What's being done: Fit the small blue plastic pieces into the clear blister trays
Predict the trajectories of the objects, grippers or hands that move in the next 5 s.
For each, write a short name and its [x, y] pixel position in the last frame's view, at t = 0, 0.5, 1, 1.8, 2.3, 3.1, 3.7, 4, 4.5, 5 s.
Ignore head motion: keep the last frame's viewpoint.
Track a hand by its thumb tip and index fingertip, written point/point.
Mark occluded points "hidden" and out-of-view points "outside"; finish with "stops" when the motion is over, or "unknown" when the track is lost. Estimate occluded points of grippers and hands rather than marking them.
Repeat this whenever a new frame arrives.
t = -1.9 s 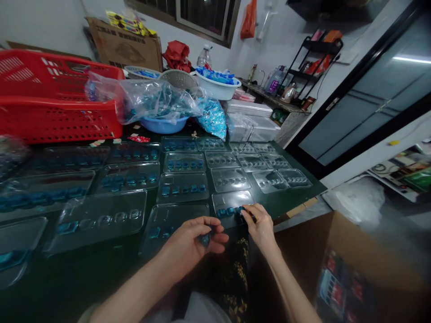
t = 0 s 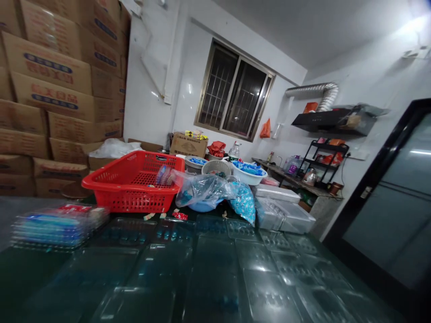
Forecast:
right hand: [269, 278]/[266, 270] [254, 214]/[253, 208] [231, 189]/[231, 179] outside outside outside outside outside outside outside

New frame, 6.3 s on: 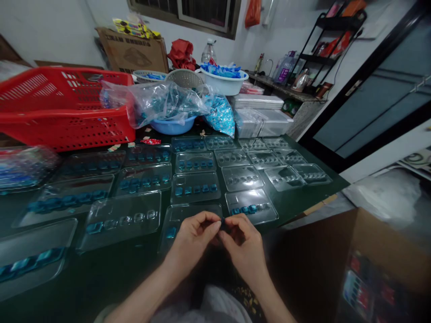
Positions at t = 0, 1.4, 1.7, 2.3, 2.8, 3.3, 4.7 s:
small blue plastic piece: [223, 224] [225, 235] [228, 232] [232, 235] [232, 235] [235, 235] [237, 239]
left hand: [222, 224]/[224, 221] [227, 219]/[228, 236] [228, 220]/[230, 238] [230, 229]/[233, 247] [227, 219]/[222, 238] [230, 234]/[226, 252] [238, 233]/[233, 248]
right hand: [225, 232]/[224, 226] [232, 246]/[226, 233] [233, 241]/[230, 229] [237, 244]/[235, 233] [237, 244]/[236, 233] [239, 243]/[239, 233] [240, 249]/[238, 236]

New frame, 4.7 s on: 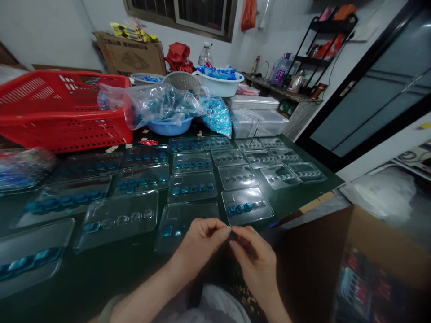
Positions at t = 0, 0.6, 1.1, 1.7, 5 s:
small blue plastic piece: [232, 234] [266, 205] [256, 202] [252, 204] [252, 204]
left hand: [233, 229]/[228, 243] [223, 218]/[223, 236] [221, 218]/[221, 236] [207, 220]/[211, 223] unknown
right hand: [235, 245]/[233, 232] [265, 210]/[265, 205] [259, 204]/[256, 200] [270, 202]/[264, 190] [228, 206]/[226, 194]

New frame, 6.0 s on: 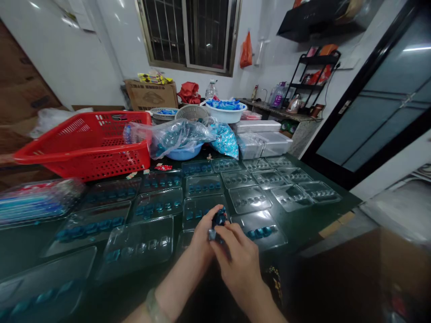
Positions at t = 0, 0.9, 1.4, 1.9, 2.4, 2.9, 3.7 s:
handful of blue plastic pieces: [219, 220] [219, 225] [218, 255] [221, 257] [218, 250] [220, 249] [217, 255]
small blue plastic piece: [212, 235] [222, 233] [235, 226] [262, 230] [277, 227] [274, 227] [271, 226]
left hand: [222, 205]/[223, 210] [224, 209]/[225, 215] [230, 227]/[230, 228] [232, 232]/[238, 233] [228, 228]/[233, 227] [228, 226]/[234, 223] [228, 231]/[236, 226]
right hand: [218, 242]/[213, 229] [226, 242]/[226, 236] [240, 232]/[238, 227] [268, 235]/[263, 227] [282, 228]/[279, 224] [280, 227]/[271, 224] [236, 235]/[230, 229]

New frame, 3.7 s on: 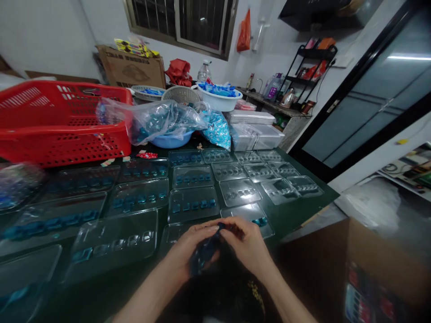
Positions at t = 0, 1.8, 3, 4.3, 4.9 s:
handful of blue plastic pieces: [205, 252] [205, 255] [197, 244] [197, 236] [195, 243]
small blue plastic piece: [221, 228] [217, 232] [226, 194] [222, 197] [222, 197]
left hand: [218, 227]/[225, 221] [218, 233]/[218, 233] [203, 217]/[211, 223] [198, 212]/[209, 216] [204, 222]/[210, 221]
right hand: [226, 230]/[219, 225] [224, 234]/[218, 228] [233, 194]/[227, 192] [212, 215]/[211, 218] [214, 215]/[212, 215]

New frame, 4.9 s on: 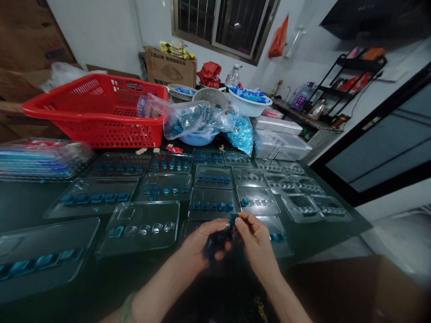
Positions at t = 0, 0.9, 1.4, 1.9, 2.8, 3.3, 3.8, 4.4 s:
handful of blue plastic pieces: [217, 243] [217, 250] [217, 250] [220, 254] [222, 257] [223, 257] [221, 251] [222, 248]
small blue plastic piece: [233, 219] [236, 223] [236, 219] [257, 219] [236, 234] [264, 209] [252, 201] [250, 201]
left hand: [227, 224]/[232, 225] [230, 234]/[234, 238] [230, 232]/[233, 236] [232, 224]/[236, 238] [236, 234]/[235, 237] [235, 229]/[239, 243] [230, 225]/[237, 238] [224, 217]/[236, 230]
right hand: [238, 220]/[235, 218] [241, 222]/[237, 222] [241, 219]/[236, 221] [263, 216]/[252, 218] [243, 240]/[239, 229] [268, 212]/[266, 206] [255, 201]/[252, 198] [253, 202]/[250, 198]

